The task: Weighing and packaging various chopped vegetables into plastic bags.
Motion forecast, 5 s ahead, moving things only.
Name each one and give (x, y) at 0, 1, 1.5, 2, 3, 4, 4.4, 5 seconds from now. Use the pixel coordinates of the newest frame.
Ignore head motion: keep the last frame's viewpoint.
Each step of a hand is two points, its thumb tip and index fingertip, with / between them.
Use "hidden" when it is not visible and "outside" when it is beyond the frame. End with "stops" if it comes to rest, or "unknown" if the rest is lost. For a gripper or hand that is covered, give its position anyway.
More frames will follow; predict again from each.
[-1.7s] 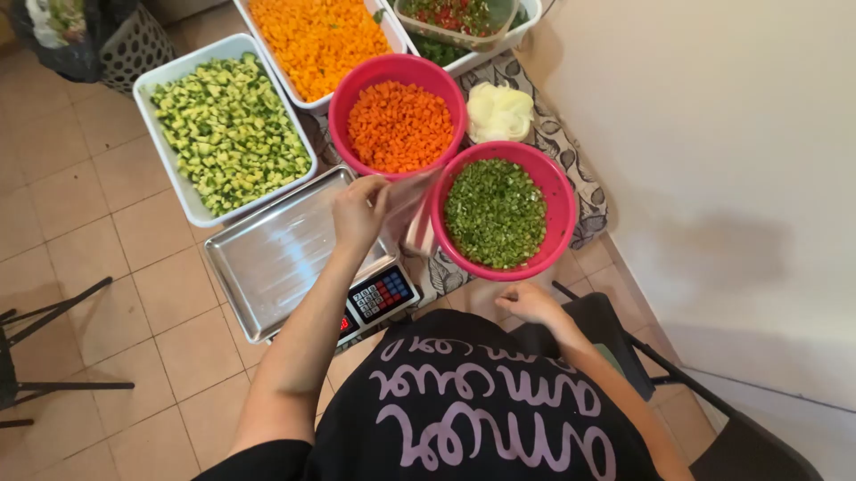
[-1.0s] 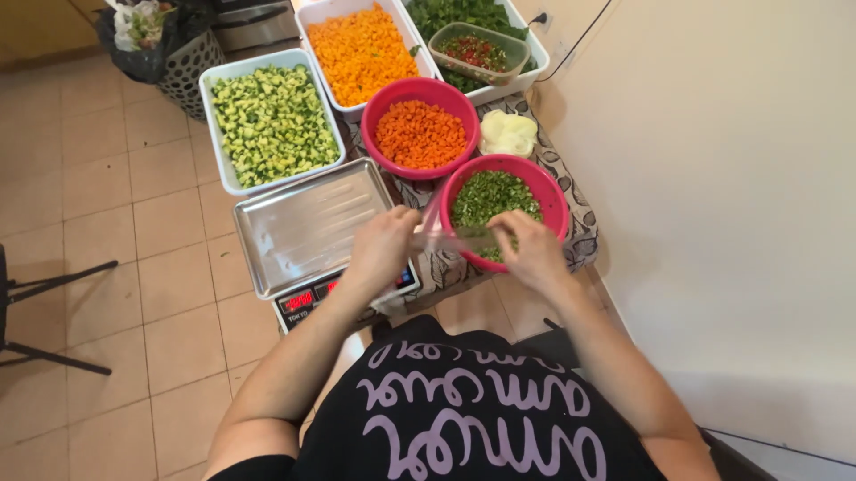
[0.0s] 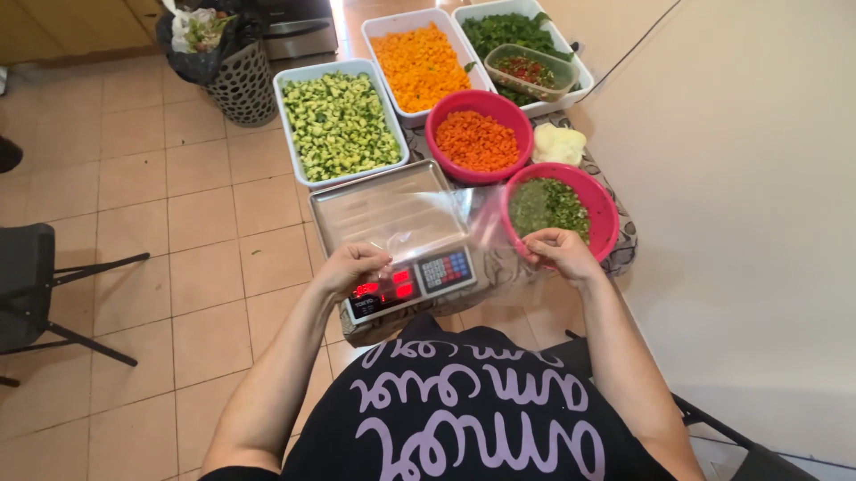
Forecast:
clear plastic bag: (455, 238) (420, 301) (448, 277) (471, 209) (440, 211) (494, 123) (543, 154) (492, 129)
handful of chopped green beans: hidden hidden hidden hidden hidden (554, 212) (572, 177) (495, 147)
left hand: (385, 259)/(388, 257) (398, 306)/(395, 294) (412, 307)/(424, 293) (432, 238)/(456, 194) (410, 230)/(406, 193) (503, 145)/(514, 117) (546, 188)/(562, 156) (476, 121)/(479, 98)
right hand: (528, 243)/(525, 239) (437, 292)/(438, 281) (468, 273)/(461, 245) (462, 221)/(469, 221) (539, 234)/(543, 216) (548, 225)/(548, 206) (564, 145)/(561, 146) (499, 165)/(483, 148)

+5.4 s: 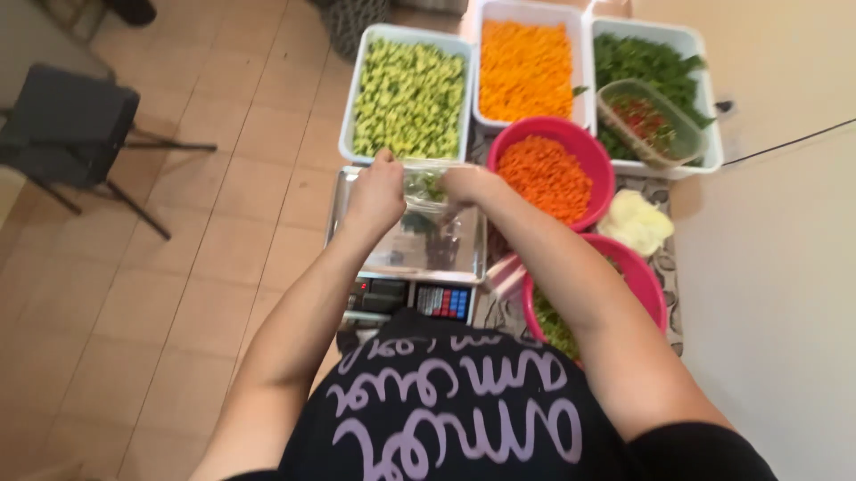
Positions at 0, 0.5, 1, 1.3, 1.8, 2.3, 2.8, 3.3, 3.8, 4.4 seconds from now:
clear plastic bag: (424, 190) (429, 206) (438, 209) (442, 214) (444, 220) (447, 221) (433, 210) (395, 205) (418, 202) (434, 192)
handful of chopped green beans: (424, 187) (434, 213) (436, 218) (436, 218) (436, 218) (436, 218) hidden hidden hidden hidden
left hand: (386, 190)/(398, 177) (414, 197)/(415, 169) (392, 215)/(386, 196) (438, 247)/(421, 216) (435, 269)/(438, 245) (424, 259)/(431, 230) (404, 222)/(423, 178) (345, 193)/(371, 183) (381, 201)/(423, 159) (377, 194)/(405, 150)
right hand: (447, 212)/(441, 192) (446, 193)/(448, 189) (449, 199)/(447, 194) (472, 214)/(459, 212) (545, 307)/(560, 281) (583, 306)/(584, 296) (431, 208)/(422, 200) (408, 217)/(407, 196) (520, 204)/(545, 185) (510, 197)/(531, 179)

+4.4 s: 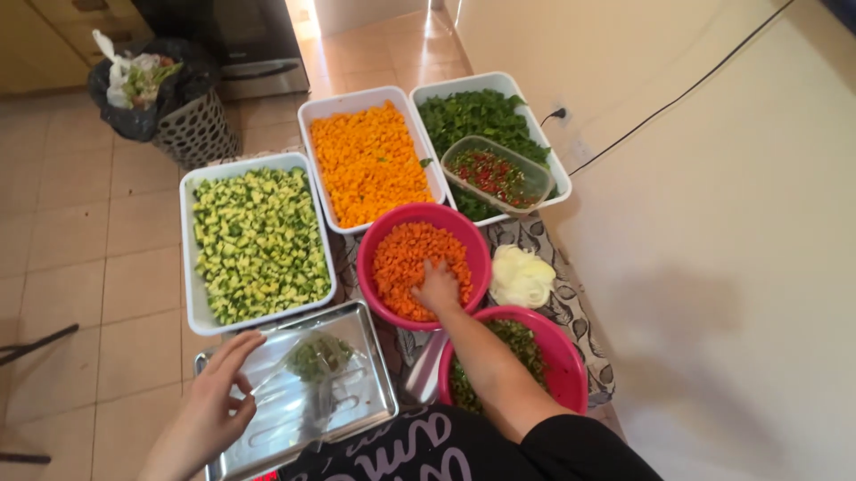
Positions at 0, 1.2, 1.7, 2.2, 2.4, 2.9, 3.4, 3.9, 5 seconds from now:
clear plastic bag: (316, 367) (297, 374) (300, 378) (308, 371) (302, 369) (314, 357) stops
handful of diced carrots: (431, 274) (335, 304) (321, 350) (330, 357) (299, 364) (309, 367) (309, 367) (309, 367) hidden
left hand: (248, 404)/(263, 339) (285, 369)/(292, 309) (274, 383)/(287, 323) (278, 391)/(265, 334) (290, 396)/(268, 336) (172, 479)/(146, 432) outside outside/(235, 478) outside
right hand: (415, 289)/(428, 263) (330, 325)/(323, 312) (307, 368)/(311, 357) (326, 338)/(320, 329) (316, 342)/(324, 322) (402, 325)/(400, 318) (440, 308)/(447, 281) (445, 281)/(442, 271) (362, 351)/(344, 342)

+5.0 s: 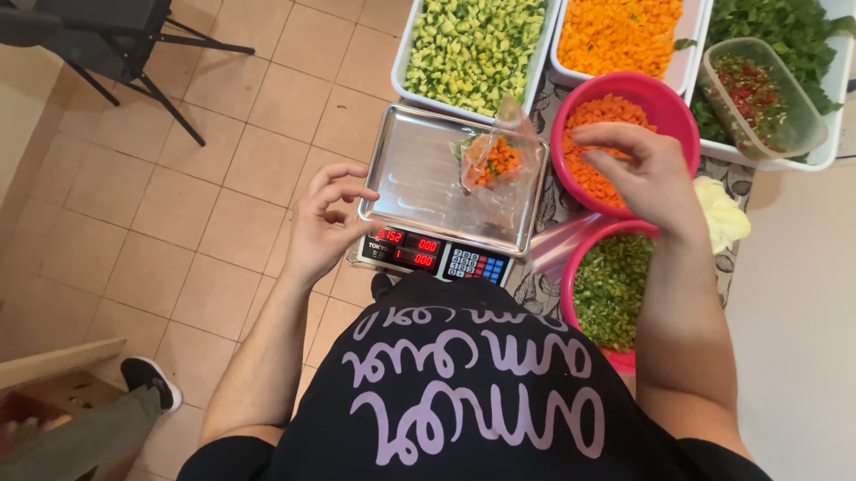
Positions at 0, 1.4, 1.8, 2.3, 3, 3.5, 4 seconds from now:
clear plastic bag: (495, 158) (510, 145) (497, 151) (504, 167) (509, 157) (469, 165) (485, 150)
left hand: (386, 223)/(377, 197) (458, 125)/(455, 118) (436, 176)/(423, 127) (464, 187)/(466, 162) (513, 163)/(504, 144) (434, 143)/(466, 118) (433, 153)/(448, 109)
right hand: (591, 155)/(581, 139) (590, 127)/(593, 132) (571, 179)/(574, 152) (491, 192)/(511, 165) (533, 220)/(538, 202) (561, 171)/(556, 160) (472, 293)/(463, 273)

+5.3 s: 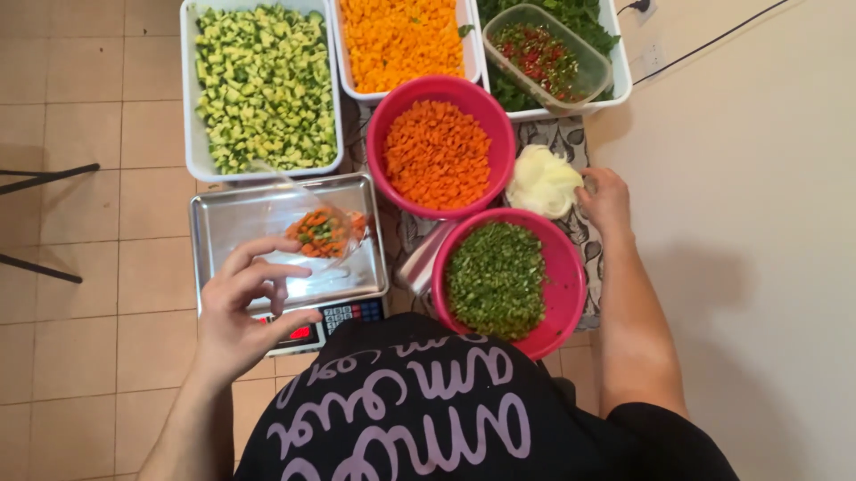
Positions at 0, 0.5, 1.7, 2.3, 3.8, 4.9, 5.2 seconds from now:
clear plastic bag: (318, 224) (318, 224) (318, 224) (318, 224) (318, 224) (328, 230) (336, 225)
bunch of white onion slices: hidden hidden (574, 186) (494, 163) (330, 194) (322, 236) (322, 236)
left hand: (325, 311)/(309, 273) (339, 305)/(328, 277) (338, 318)/(331, 295) (349, 269)/(345, 249) (332, 199)/(334, 177) (289, 216)/(299, 194) (294, 228)/(301, 195)
right hand: (576, 191)/(580, 173) (569, 192)/(577, 177) (574, 195)/(576, 180) (495, 182)/(497, 160) (351, 195)/(336, 177) (327, 199)/(315, 193) (472, 142)/(465, 130)

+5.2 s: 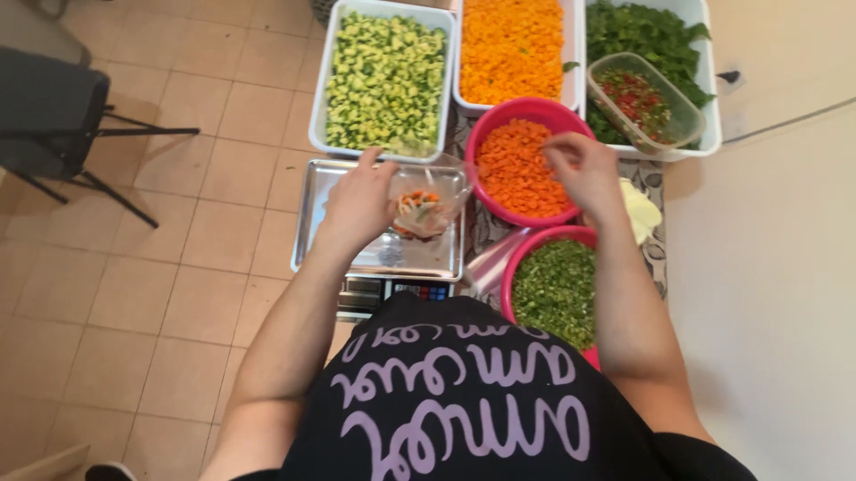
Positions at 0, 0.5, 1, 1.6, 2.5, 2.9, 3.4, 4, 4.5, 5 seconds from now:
bunch of white onion slices: hidden hidden hidden hidden hidden (624, 218) (552, 159) (417, 148) stops
left hand: (384, 198)/(396, 171) (416, 248)/(408, 201) (414, 236)/(407, 203) (404, 235)/(404, 204) (402, 237)/(404, 205) (403, 238)/(404, 205) (416, 198)/(411, 172) (418, 166)/(411, 161) (423, 177)/(418, 167) (400, 163)/(401, 163)
right hand: (553, 157)/(548, 146) (631, 216)/(635, 203) (620, 219)/(629, 208) (626, 217)/(633, 212) (622, 228)/(626, 221) (622, 224)/(624, 215) (552, 176)/(559, 157) (429, 167)/(426, 157) (435, 177)/(439, 174) (438, 174)/(435, 165)

